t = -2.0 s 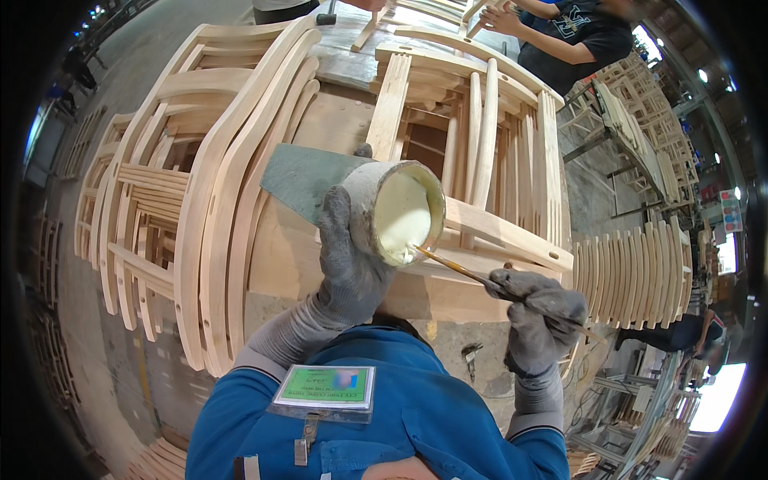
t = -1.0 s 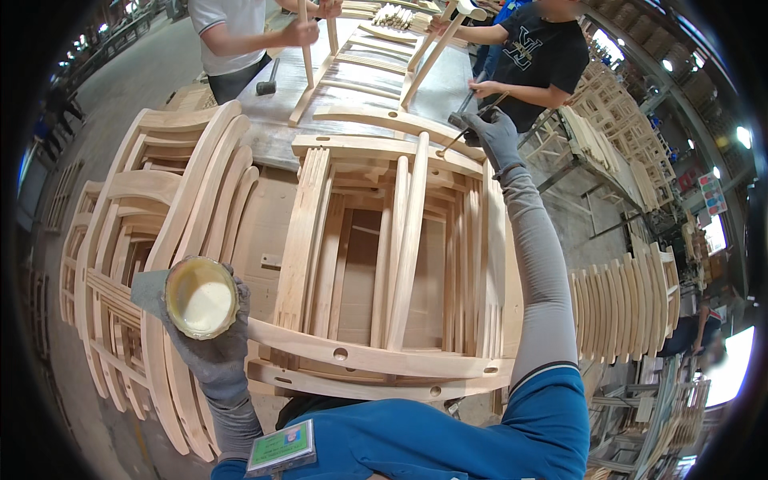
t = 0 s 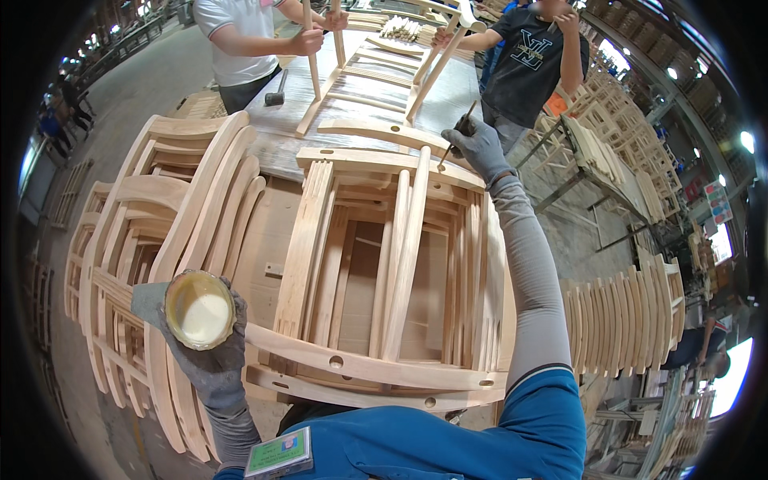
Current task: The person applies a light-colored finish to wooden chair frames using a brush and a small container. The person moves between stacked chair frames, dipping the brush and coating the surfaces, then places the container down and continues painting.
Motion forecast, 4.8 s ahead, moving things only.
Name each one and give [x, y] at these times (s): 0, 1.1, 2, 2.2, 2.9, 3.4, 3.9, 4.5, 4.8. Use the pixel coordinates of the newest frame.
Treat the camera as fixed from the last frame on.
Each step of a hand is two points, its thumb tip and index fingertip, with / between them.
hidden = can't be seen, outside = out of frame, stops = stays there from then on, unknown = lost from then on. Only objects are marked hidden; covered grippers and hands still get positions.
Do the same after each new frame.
small cup of cream-colored glue: [199, 310] [243, 363] [225, 292] [210, 280] [201, 282] [202, 283] [201, 294] [201, 310] [203, 348]
thin wooden brush: [458, 132] [325, 397] [302, 238] [366, 135] [358, 122] [342, 115] [366, 133] [239, 290] [241, 374]
left hand: [159, 316]/[186, 280] [195, 346]/[225, 320] [187, 278]/[219, 260] [176, 275]/[201, 254] [182, 284]/[194, 266] [168, 283]/[188, 262] unknown
right hand: [446, 132]/[452, 135] [331, 408]/[331, 392] [321, 214]/[312, 220] [373, 121]/[372, 127] [346, 115]/[357, 121] [330, 117]/[343, 119] [359, 119]/[364, 127] [252, 287]/[253, 268] [237, 383]/[232, 368]

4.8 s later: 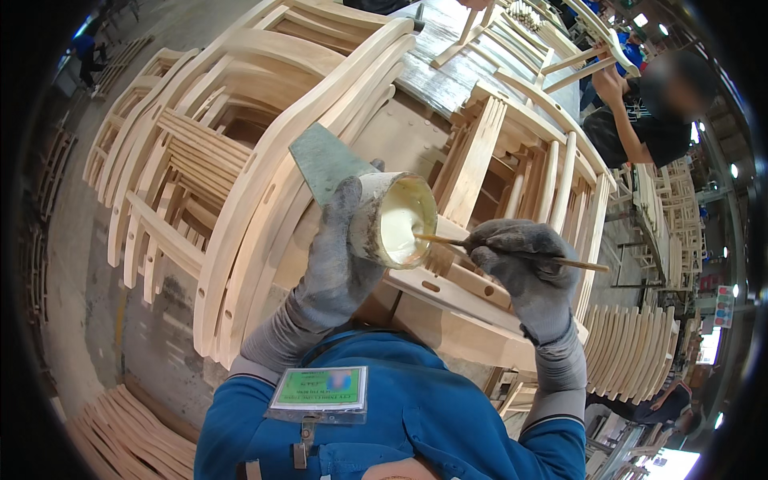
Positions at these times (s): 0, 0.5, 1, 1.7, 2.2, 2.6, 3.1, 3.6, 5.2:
small cup of cream-colored glue: [394, 220] [395, 260] [392, 268] [370, 255] [335, 235] [334, 236] [316, 245] [320, 324] [135, 360]
thin wooden brush: [506, 251] [470, 271] [479, 314] [492, 311] [489, 308] [460, 295] [476, 288] [496, 308] [206, 367]
left hand: [344, 184]/[384, 171] [357, 226]/[403, 221] [360, 232]/[404, 233] [332, 218]/[381, 221] [292, 217]/[324, 201] [300, 220]/[329, 199] [282, 239]/[303, 213] [281, 291]/[329, 285] [134, 375]/[125, 337]
right hand: [483, 263]/[497, 242] [499, 270]/[491, 264] [475, 317]/[487, 305] [515, 314]/[510, 308] [504, 308]/[508, 306] [434, 292]/[448, 290] [456, 281]/[468, 286] [501, 310]/[501, 303] [224, 398]/[228, 391]

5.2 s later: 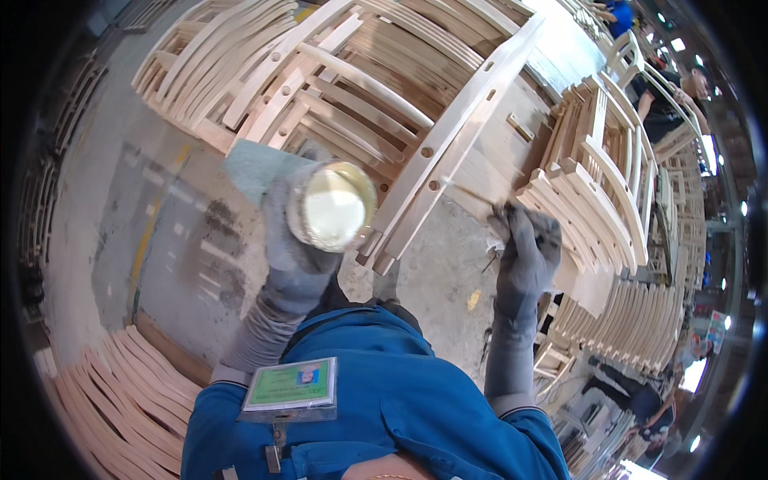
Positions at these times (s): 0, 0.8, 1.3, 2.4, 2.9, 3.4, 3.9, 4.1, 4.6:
small cup of cream-colored glue: [332, 205] [264, 144] [250, 143] [278, 125] [222, 90] [151, 112] [164, 111] [165, 110] [170, 81]
thin wooden brush: [488, 202] [467, 155] [468, 152] [381, 234] [266, 84] [294, 21] [286, 24] [285, 27] [292, 18]
left hand: [326, 229]/[315, 173] [224, 141]/[251, 118] [212, 141]/[236, 115] [226, 128]/[263, 86] [219, 99]/[215, 72] [161, 124]/[136, 107] [138, 114]/[159, 96] [142, 110]/[159, 96] [178, 88]/[153, 75]
right hand: [523, 227]/[523, 221] [452, 145]/[459, 155] [454, 138]/[462, 155] [390, 277]/[393, 253] [279, 90]/[291, 74] [281, 28]/[292, 25] [272, 32]/[280, 30] [271, 35]/[280, 34] [280, 27]/[285, 26]

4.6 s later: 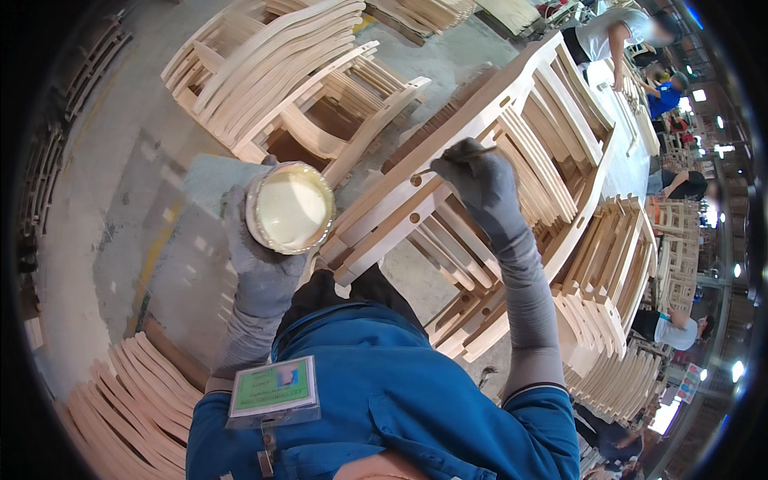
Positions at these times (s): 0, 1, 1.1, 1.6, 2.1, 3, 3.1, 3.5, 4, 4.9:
small cup of cream-colored glue: [289, 209] [404, 172] [403, 162] [372, 138] [321, 148] [333, 147] [329, 150] [363, 146] [423, 170] [421, 180]
thin wooden brush: [456, 161] [481, 247] [481, 252] [564, 118] [538, 91] [543, 98] [540, 101] [558, 102] [509, 229] [581, 243]
left hand: [312, 234]/[247, 178] [343, 152]/[358, 103] [351, 148]/[358, 102] [358, 146]/[342, 107] [326, 144]/[304, 121] [346, 142]/[321, 115] [333, 145]/[312, 119] [388, 167]/[350, 113] [387, 158]/[401, 112] [369, 159]/[419, 138]
right hand: [441, 169]/[443, 164] [502, 286]/[517, 263] [498, 290]/[515, 267] [578, 120]/[575, 115] [540, 85]/[536, 87] [533, 100]/[533, 97] [529, 102]/[529, 101] [558, 100]/[555, 99] [502, 262]/[530, 240] [607, 263]/[603, 259]

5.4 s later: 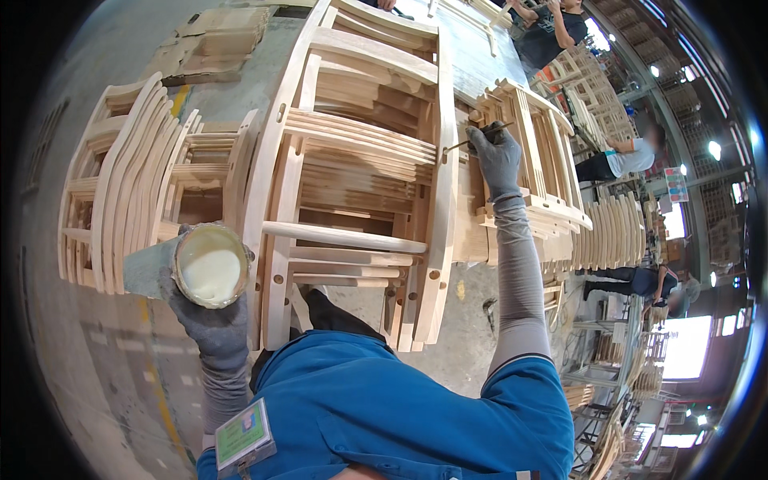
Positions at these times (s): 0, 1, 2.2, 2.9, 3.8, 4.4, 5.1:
small cup of cream-colored glue: [210, 266] [182, 272] [182, 354] [471, 348] [557, 197] [522, 127] [532, 114]
thin wooden brush: [478, 137] [467, 131] [499, 238] [584, 377] [594, 330] [586, 224] [594, 199]
left hand: [169, 281]/[184, 240] [200, 284]/[154, 263] [138, 325]/[173, 308] [453, 345]/[474, 326] [551, 185]/[560, 179] [519, 112]/[521, 113] [530, 101]/[530, 98]
right hand: [469, 128]/[475, 134] [456, 126]/[466, 127] [493, 241]/[495, 237] [589, 379]/[590, 378] [599, 324]/[600, 317] [576, 231]/[583, 214] [586, 211]/[589, 198]

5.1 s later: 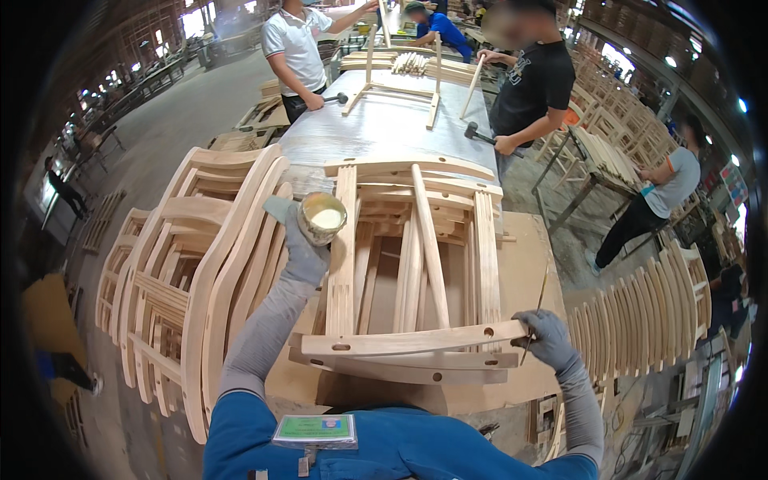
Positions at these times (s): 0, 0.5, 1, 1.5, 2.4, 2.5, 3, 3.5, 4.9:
small cup of cream-colored glue: [320, 217] [328, 200] [354, 305] [344, 328] [266, 335] [256, 340] [257, 344] [275, 340] [273, 272]
thin wooden brush: [534, 316] [535, 301] [473, 328] [428, 402] [406, 334] [399, 327] [390, 332] [397, 331] [424, 141]
left hand: [291, 206]/[316, 195] [297, 189]/[330, 180] [302, 290]/[341, 270] [301, 333]/[321, 292] [227, 341]/[247, 312] [218, 346]/[237, 318] [215, 351]/[234, 325] [240, 342]/[255, 315] [234, 277]/[254, 251]
right hand: [515, 344]/[519, 319] [514, 325]/[522, 291] [447, 336]/[460, 319] [416, 402]/[420, 388] [388, 343]/[392, 334] [379, 338]/[386, 331] [364, 345]/[377, 341] [376, 342]/[381, 333] [410, 140]/[415, 144]

